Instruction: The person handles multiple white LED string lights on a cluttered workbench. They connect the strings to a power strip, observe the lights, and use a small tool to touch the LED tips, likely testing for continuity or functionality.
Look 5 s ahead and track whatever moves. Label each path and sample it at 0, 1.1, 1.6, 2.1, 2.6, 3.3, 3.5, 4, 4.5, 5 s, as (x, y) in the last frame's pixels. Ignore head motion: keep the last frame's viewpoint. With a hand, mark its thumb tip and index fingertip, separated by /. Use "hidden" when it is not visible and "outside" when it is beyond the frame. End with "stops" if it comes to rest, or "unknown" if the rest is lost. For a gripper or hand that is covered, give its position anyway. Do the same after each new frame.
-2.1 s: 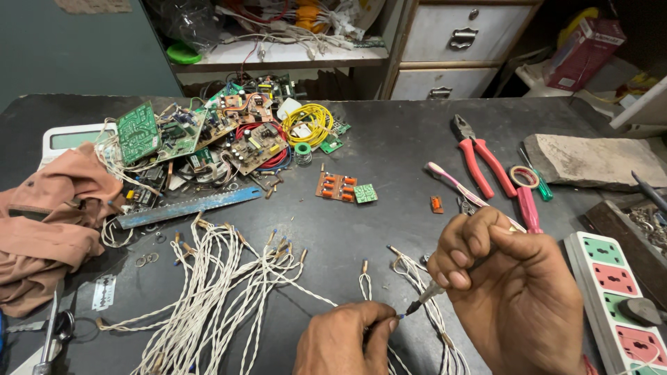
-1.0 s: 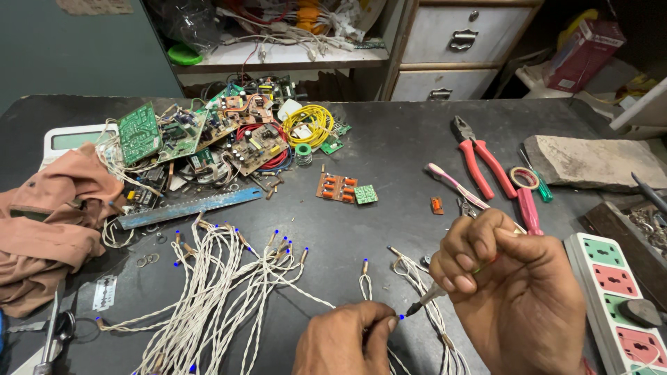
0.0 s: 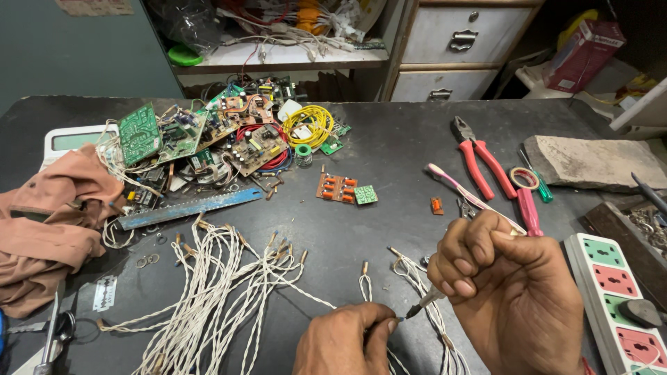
right hand: (510, 236)/(491, 261) (510, 233)/(486, 252) (518, 246)/(493, 271) (515, 259)/(485, 281) (516, 258)/(485, 281) (514, 256)/(485, 280) (515, 256)/(485, 278) (513, 255)/(485, 277) stops

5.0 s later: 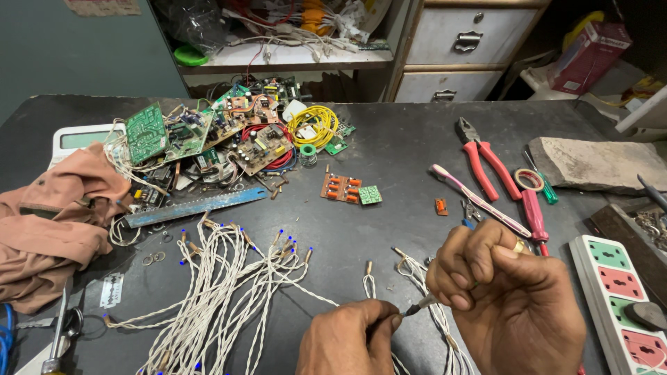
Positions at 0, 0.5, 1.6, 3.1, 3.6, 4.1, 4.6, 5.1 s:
small tester screwdriver: (431, 299) (431, 299) (449, 271) (463, 267) (484, 255) (455, 284) (427, 311) (448, 298)
white LED string light: (338, 304) (338, 304) (349, 299) (384, 288) (373, 290) (346, 290) (354, 292) (363, 310)
left hand: (390, 323)/(395, 313) (391, 322)/(397, 311) (380, 289)/(376, 276) (367, 290)/(355, 275) (340, 306)/(336, 271) (354, 325)/(359, 282) (329, 276)/(299, 255) (352, 281)/(346, 273)
right hand: (516, 255)/(493, 277) (520, 253)/(492, 275) (411, 277)/(408, 274) (417, 266)/(412, 265) (443, 253)/(438, 255) (387, 319)/(377, 298) (396, 320)/(387, 305) (406, 298)/(401, 287)

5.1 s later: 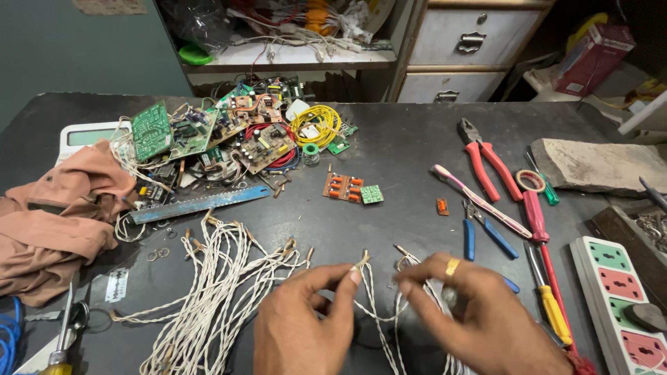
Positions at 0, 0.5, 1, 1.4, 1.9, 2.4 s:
small tester screwdriver: (450, 296) (452, 287) (463, 311) (471, 277) (462, 282) (459, 284)
white LED string light: (365, 307) (377, 285) (382, 288) (387, 294) (397, 303) (399, 302)
left hand: (354, 277)/(349, 270) (382, 292)/(375, 272) (386, 285)/(381, 279) (387, 294)/(379, 287) (395, 304)/(387, 296) (397, 305)/(390, 299)
right hand: (408, 296)/(403, 285) (409, 279)/(408, 272) (443, 252)/(425, 242) (613, 235)/(565, 264) (585, 244)/(550, 272) (577, 244)/(542, 264)

